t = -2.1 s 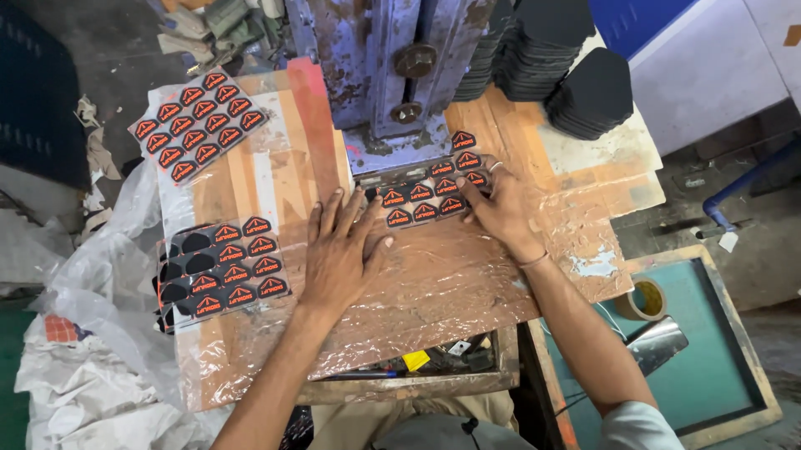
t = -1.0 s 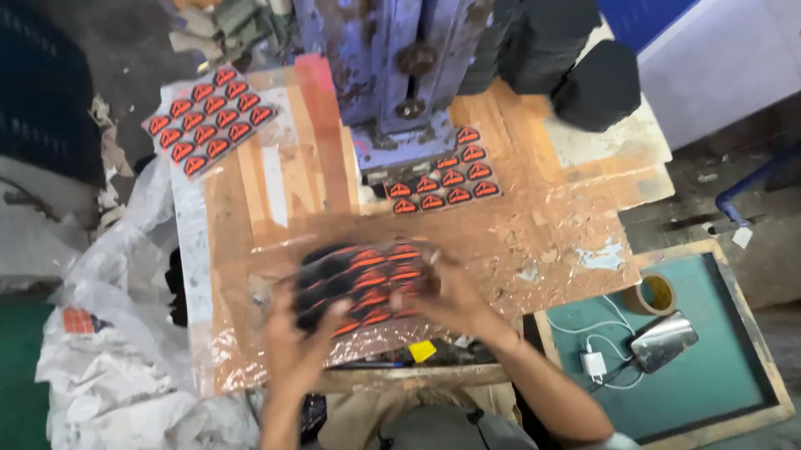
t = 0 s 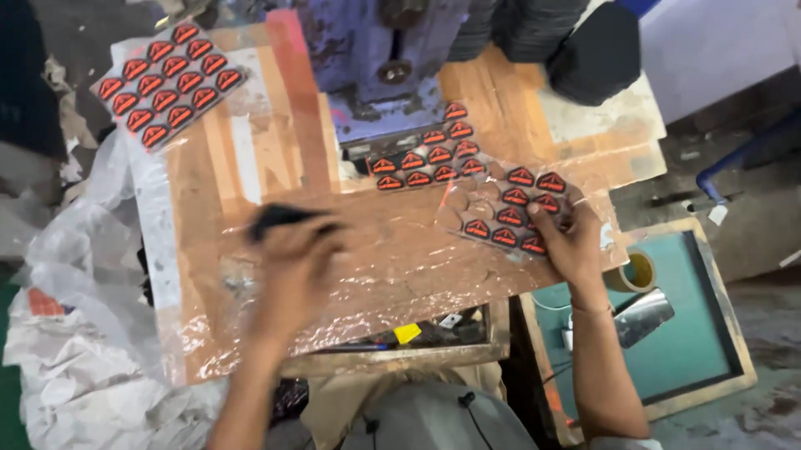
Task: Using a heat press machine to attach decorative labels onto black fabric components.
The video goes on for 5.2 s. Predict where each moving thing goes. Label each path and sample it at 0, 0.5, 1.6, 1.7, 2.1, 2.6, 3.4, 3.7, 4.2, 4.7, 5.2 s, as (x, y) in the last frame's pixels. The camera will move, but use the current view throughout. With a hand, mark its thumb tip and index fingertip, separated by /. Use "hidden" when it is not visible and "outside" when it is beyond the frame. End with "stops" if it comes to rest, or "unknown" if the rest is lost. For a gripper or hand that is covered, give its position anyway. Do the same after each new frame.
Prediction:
clear sheet of red and black labels (fewer labels): (507, 212) (513, 217) (555, 219) (555, 219) (555, 219) (555, 219) (388, 208) (403, 160) (417, 148) (429, 147) (429, 146)
black fabric piece: (603, 45) (603, 45) (408, 228) (395, 194) (384, 170) stops
left hand: (329, 262)/(342, 235) (324, 193)/(278, 137) (204, 236)/(129, 200) (272, 217)/(214, 176) (379, 208)/(361, 163) (379, 214)/(364, 171) (375, 212)/(365, 166) (378, 212)/(367, 169) (379, 213)/(363, 168) (380, 214)/(362, 167) (362, 222)/(343, 176)
right hand: (533, 209)/(541, 198) (544, 211)/(553, 191) (423, 310)/(428, 254) (412, 283)/(416, 224) (406, 218)/(406, 164) (408, 223)/(412, 179) (473, 231)/(467, 219) (458, 147)/(450, 125) (451, 136)/(449, 112) (452, 140)/(448, 113) (454, 150)/(451, 128)

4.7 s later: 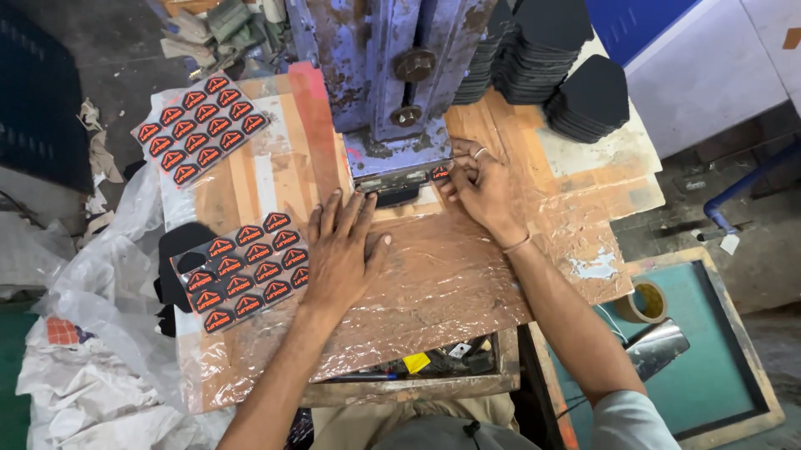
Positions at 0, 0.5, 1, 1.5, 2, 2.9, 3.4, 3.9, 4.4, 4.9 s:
clear sheet of red and black labels (fewer labels): (432, 175) (432, 174) (435, 174) (435, 174) (435, 174) (435, 174) (419, 174) (276, 243) (216, 271) (216, 271)
clear sheet of red and black labels (more labels): (242, 270) (242, 270) (255, 318) (395, 273) (394, 297) (504, 242) (550, 237) stops
black fabric piece: (190, 255) (190, 255) (190, 322) (364, 292) (364, 305) hidden hidden hidden hidden hidden
black fabric piece: (396, 195) (396, 195) (396, 195) (396, 195) (396, 195) (396, 195) (394, 192) (253, 261) (194, 294) (194, 294)
black fabric piece: (595, 90) (595, 90) (595, 90) (595, 90) (595, 90) (595, 90) (595, 90) (603, 86) (387, 195) (388, 191)
left hand: (387, 239)/(370, 195) (370, 247)/(352, 204) (218, 341)/(190, 329) (353, 234)/(347, 222) (372, 266)/(368, 274) (171, 285)/(143, 259) (389, 186)/(378, 152) (265, 282)/(208, 227) (361, 240)/(331, 189) (381, 232)/(366, 192)
right hand: (453, 168)/(449, 143) (456, 177)/(452, 157) (450, 298)/(449, 250) (431, 252)/(408, 233) (428, 287)/(414, 257) (534, 227)/(544, 210) (600, 199)/(632, 166) (601, 131)/(608, 125) (404, 261)/(411, 203) (411, 240)/(410, 187)

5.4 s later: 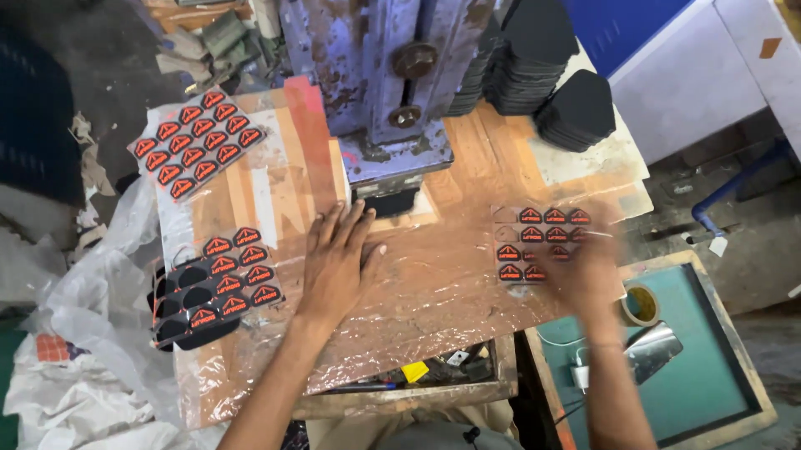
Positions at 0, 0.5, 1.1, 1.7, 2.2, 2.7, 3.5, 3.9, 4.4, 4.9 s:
clear sheet of red and black labels (fewer labels): (215, 288) (215, 288) (215, 288) (215, 288) (195, 325) (373, 265) (507, 221) (501, 220) (548, 235) (548, 235)
clear sheet of red and black labels (more labels): (546, 244) (452, 242) (425, 188) (429, 194) (430, 185) (430, 185) (430, 185) (430, 185) (434, 182) (317, 289)
black fabric piece: (194, 309) (194, 309) (194, 309) (194, 309) (168, 346) (363, 284) (352, 262) (154, 299) hidden hidden
black fabric piece: (390, 202) (390, 202) (390, 202) (390, 202) (390, 202) (390, 202) (390, 202) (390, 202) (382, 193) (256, 288)
left hand: (383, 249)/(367, 212) (379, 252)/(370, 214) (376, 247)/(371, 213) (378, 248)/(376, 215) (184, 354)/(151, 343) (337, 295)/(293, 248) (394, 291)/(389, 264) (186, 290)/(149, 262) (391, 198)/(378, 165) (278, 309)/(264, 285)
right hand: (530, 252)/(563, 225) (506, 255)/(505, 247) (449, 184)/(452, 172) (453, 187)/(454, 171) (497, 265)/(495, 242) (403, 277)/(398, 265) (528, 257)/(527, 244) (532, 228)/(533, 218) (604, 211)/(633, 182) (588, 126)/(595, 113)

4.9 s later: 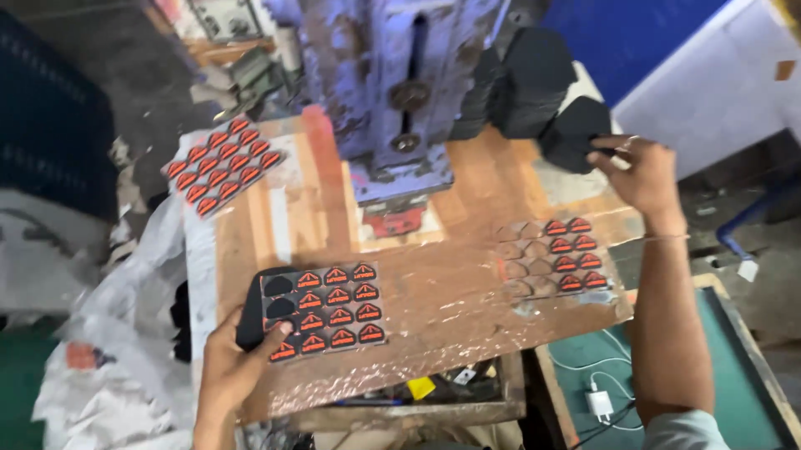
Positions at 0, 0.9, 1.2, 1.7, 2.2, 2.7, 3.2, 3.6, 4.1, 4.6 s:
clear sheet of red and black labels (fewer labels): (553, 259) (553, 259) (553, 259) (553, 261) (422, 267) (397, 246) (399, 251) (398, 247) (386, 241) (386, 241)
clear sheet of red and black labels (more labels): (323, 309) (249, 295) (249, 295) (249, 295) (249, 295) (249, 295) (249, 295) (249, 295) (246, 338) (385, 293)
black fabric piece: (267, 306) (199, 303) (199, 303) (199, 303) (199, 303) (199, 303) (199, 303) (199, 303) (192, 357) (365, 306)
black fabric piece: (581, 127) (395, 227) stops
left hand: (287, 327)/(276, 304) (391, 262)/(379, 225) (392, 268)/(380, 231) (390, 269)/(379, 231) (389, 274)/(378, 232) (378, 275)/(377, 234) (381, 273)/(380, 232) (373, 281)/(368, 245) (220, 384)/(192, 376) (356, 272)/(348, 268)
right hand: (589, 157)/(595, 145) (414, 270)/(417, 221) (414, 266)/(417, 224) (570, 261)/(613, 243) (491, 270)/(486, 250) (439, 243)/(440, 217) (441, 243)/(442, 219) (447, 248)/(446, 230) (435, 333)/(438, 279) (425, 285)/(403, 266)

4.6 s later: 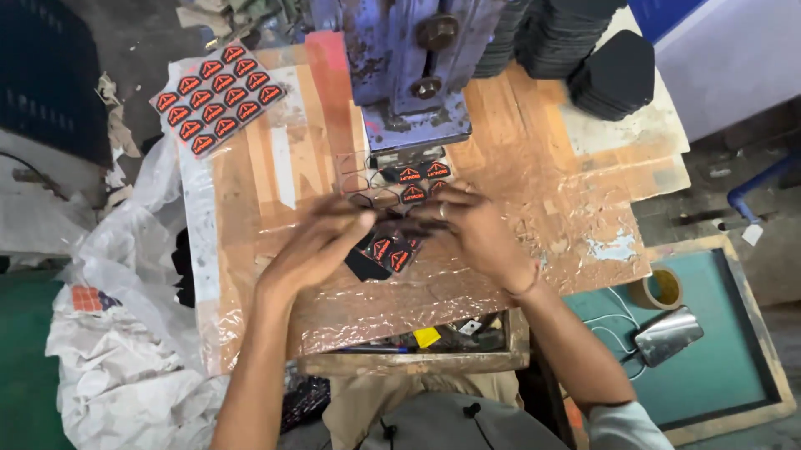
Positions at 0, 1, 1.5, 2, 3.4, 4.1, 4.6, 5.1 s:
clear sheet of red and black labels (fewer labels): (394, 183) (394, 183) (410, 194) (336, 254) (248, 259) stops
clear sheet of red and black labels (more labels): (394, 244) (525, 217) (577, 219) (577, 219) (572, 220) (443, 176) (465, 128) (466, 124)
black fabric piece: (400, 172) (400, 172) (388, 170) (316, 198) (232, 201) stops
black fabric piece: (619, 67) (619, 67) (619, 67) (621, 61) (405, 165) stops
left hand: (362, 220)/(352, 214) (239, 225)/(192, 187) (399, 168)/(387, 138) (325, 237)/(321, 235) (394, 212)/(382, 173) (395, 215)/(384, 173) (396, 213)/(386, 170) (397, 210)/(387, 166)
right hand: (436, 236)/(414, 215) (557, 210)/(569, 195) (622, 163)/(662, 132) (637, 97)/(640, 90) (515, 221)/(545, 197) (475, 181)/(470, 163) (474, 135)/(474, 121) (473, 130)/(475, 114)

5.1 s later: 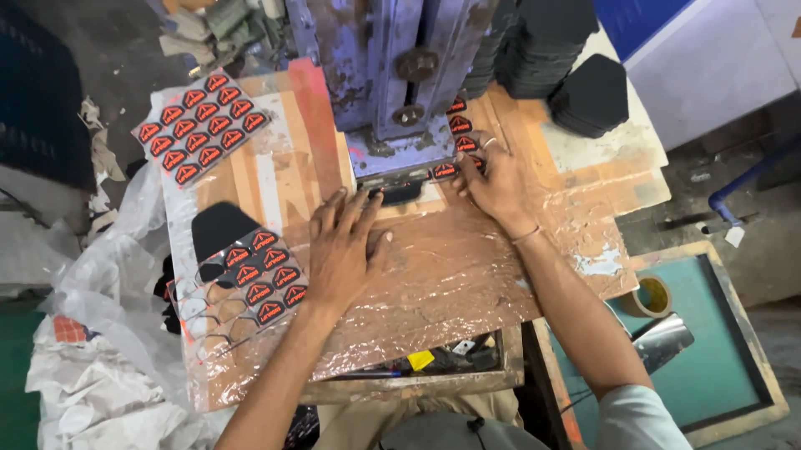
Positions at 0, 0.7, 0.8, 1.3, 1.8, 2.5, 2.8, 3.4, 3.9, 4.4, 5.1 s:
clear sheet of red and black labels (fewer labels): (243, 289) (213, 331) (294, 345) (368, 322) (503, 228) (547, 231) (547, 231) (547, 231) (547, 231) (549, 232) (556, 232)
clear sheet of red and black labels (more labels): (451, 153) (446, 157) (446, 157) (446, 157) (446, 157) (454, 155) (420, 180) (245, 261) stops
black fabric piece: (224, 233) (162, 312) (247, 312) (373, 255) (227, 280) hidden hidden hidden hidden hidden hidden
black fabric piece: (400, 193) (400, 193) (400, 193) (400, 193) (400, 193) (410, 189) (387, 189) (205, 297) stops
black fabric piece: (595, 89) (595, 89) (595, 89) (595, 89) (595, 89) (595, 89) (598, 92) (408, 240) (394, 195) stops
left hand: (388, 236)/(376, 194) (202, 312)/(173, 299) (278, 323)/(261, 300) (374, 244)/(361, 240) (238, 284)/(177, 248) (390, 189)/(363, 147) (378, 204)/(360, 152) (258, 287)/(192, 244) (389, 239)/(374, 198) stops
right hand: (458, 156)/(459, 140) (478, 283)/(475, 261) (435, 312)/(440, 297) (402, 313)/(412, 311) (545, 210)/(541, 197) (592, 200)/(605, 181) (591, 130)/(618, 95) (426, 309)/(429, 259) (415, 237)/(416, 190) (547, 238)/(583, 215) (605, 235)/(606, 232)

